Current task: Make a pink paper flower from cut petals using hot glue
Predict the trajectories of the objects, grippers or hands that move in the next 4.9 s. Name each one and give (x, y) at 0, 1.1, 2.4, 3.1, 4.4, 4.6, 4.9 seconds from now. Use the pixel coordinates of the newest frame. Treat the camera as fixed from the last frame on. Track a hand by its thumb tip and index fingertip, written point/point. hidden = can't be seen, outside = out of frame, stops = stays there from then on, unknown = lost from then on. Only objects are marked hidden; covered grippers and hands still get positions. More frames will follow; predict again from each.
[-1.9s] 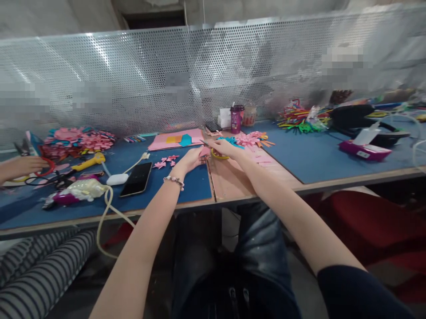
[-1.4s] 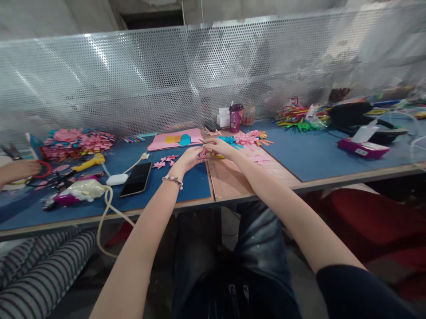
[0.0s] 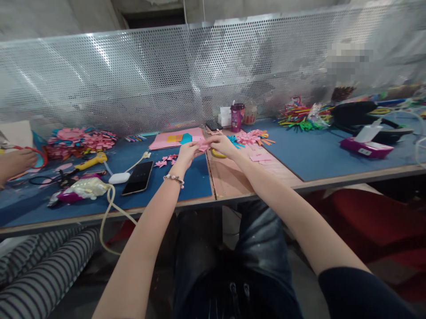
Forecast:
right hand: (210, 146)/(203, 145) (203, 143)/(209, 141) (202, 144)/(207, 144) (201, 144)/(204, 148) (206, 139)/(209, 143) (208, 139)/(211, 143) (209, 136)/(210, 143)

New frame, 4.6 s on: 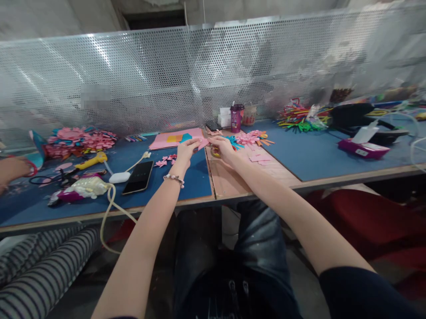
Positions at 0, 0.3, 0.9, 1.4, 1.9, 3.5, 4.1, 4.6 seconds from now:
small pink paper piece: (203, 143) (203, 143) (201, 144) (202, 145) (202, 145) (205, 147) (208, 149) (210, 150)
yellow-handled scissors: (215, 152) (215, 152) hidden hidden hidden hidden (206, 142) hidden
left hand: (202, 142)/(200, 140) (202, 142)/(200, 139) (202, 143)/(200, 141) (205, 144)/(203, 142) (203, 144)/(201, 141) (205, 148)/(203, 147) (209, 149)/(209, 149) (212, 150)/(210, 149)
right hand: (208, 139)/(211, 143) (209, 136)/(210, 143) (200, 146)/(204, 152) (198, 152)/(203, 156) (197, 151)/(202, 156) unknown

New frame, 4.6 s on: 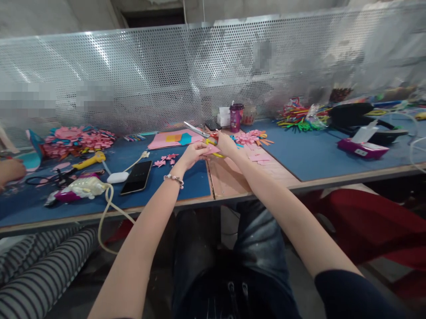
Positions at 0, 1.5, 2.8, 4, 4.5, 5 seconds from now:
small pink paper piece: (210, 150) (197, 139) stops
left hand: (211, 150)/(210, 149) (200, 139)/(197, 139) (200, 139)/(198, 140) (198, 136)/(195, 138) stops

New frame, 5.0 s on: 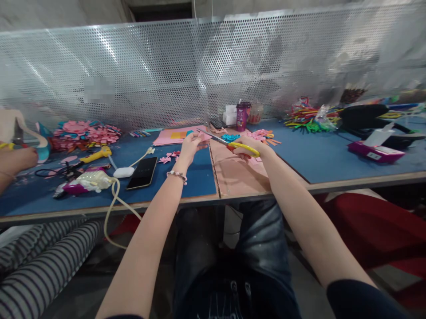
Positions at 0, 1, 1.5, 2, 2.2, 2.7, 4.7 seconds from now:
small pink paper piece: (202, 136) (203, 136) (205, 138) (207, 141) (210, 144) (212, 145) (204, 140)
yellow-handled scissors: (230, 144) (230, 144) (229, 141) (227, 138) (225, 136) (227, 135) (230, 145)
left hand: (204, 134)/(202, 137) (204, 134)/(203, 137) (208, 141)/(205, 139) (212, 145)/(209, 141) (213, 147)/(213, 144) (211, 147)/(215, 143) (203, 139)/(202, 138)
right hand: (235, 155)/(237, 154) (234, 155)/(235, 153) (226, 146)/(235, 147) (221, 146)/(229, 144) (216, 141)/(221, 145) (217, 144)/(222, 144) (229, 152)/(233, 155)

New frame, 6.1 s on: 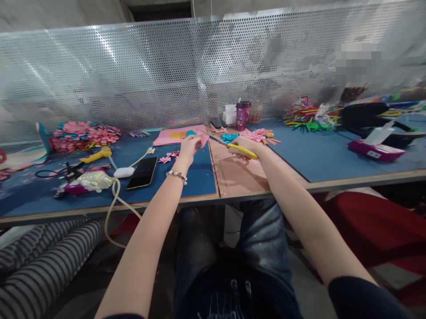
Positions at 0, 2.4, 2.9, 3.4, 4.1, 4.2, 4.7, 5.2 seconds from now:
right hand: (230, 153)/(233, 154) (228, 141)/(233, 143) (227, 151)/(231, 153) (230, 151)/(234, 155) stops

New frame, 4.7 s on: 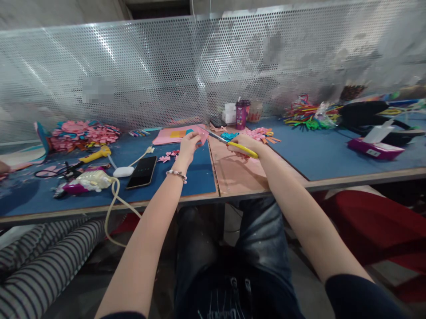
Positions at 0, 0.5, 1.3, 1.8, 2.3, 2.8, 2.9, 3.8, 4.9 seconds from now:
small pink paper piece: (202, 136) (202, 135) (202, 136) (203, 137) (212, 141) stops
yellow-handled scissors: (230, 144) (230, 143) (229, 144) (228, 147) (229, 155) stops
left hand: (203, 135)/(201, 135) (203, 135)/(201, 135) (203, 137)/(202, 135) (204, 136)/(201, 136) (212, 143)/(211, 140) (214, 140)/(214, 147) (215, 142)/(214, 147) (212, 146)/(212, 145) (217, 147)/(216, 144)
right hand: (230, 150)/(233, 154) (229, 151)/(234, 153) (226, 152)/(233, 154) (227, 147)/(232, 149) (224, 140)/(229, 148) (218, 146)/(223, 150) (217, 148)/(222, 151) (220, 148)/(215, 141) (215, 144)/(219, 145)

